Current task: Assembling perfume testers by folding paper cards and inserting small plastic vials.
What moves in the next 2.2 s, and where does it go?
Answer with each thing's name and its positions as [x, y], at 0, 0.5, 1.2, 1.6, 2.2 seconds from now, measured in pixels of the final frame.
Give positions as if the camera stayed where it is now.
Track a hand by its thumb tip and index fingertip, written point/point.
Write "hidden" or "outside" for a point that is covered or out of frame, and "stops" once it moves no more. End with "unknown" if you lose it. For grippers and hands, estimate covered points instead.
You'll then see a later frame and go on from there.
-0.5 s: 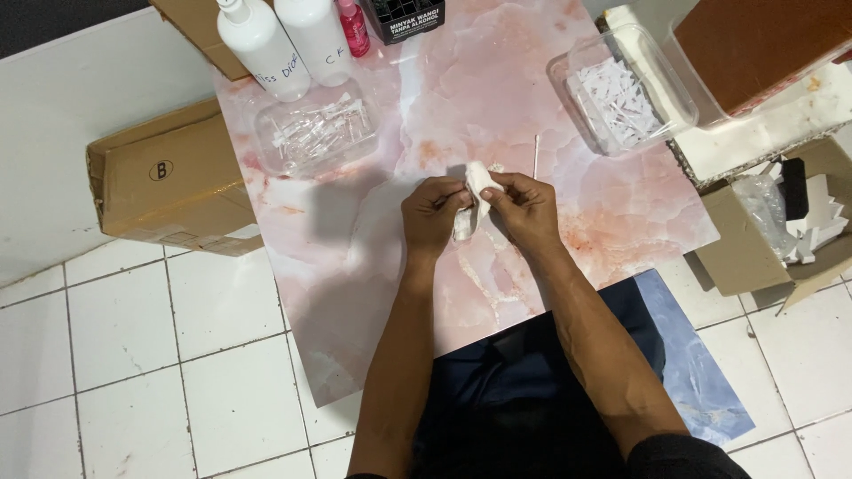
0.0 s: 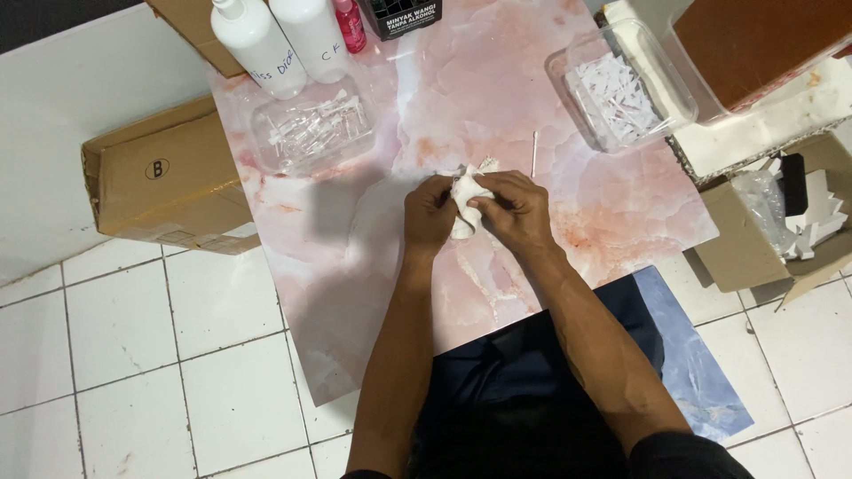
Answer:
white tissue: [469, 196] [476, 188] [483, 179] stops
small clear plastic vial: hidden hidden hidden [457, 197] [469, 183]
right hand: [467, 199]/[473, 180] [475, 189]/[474, 186] [490, 179]/[485, 184] [486, 181]/[482, 187] [483, 178]/[488, 183]

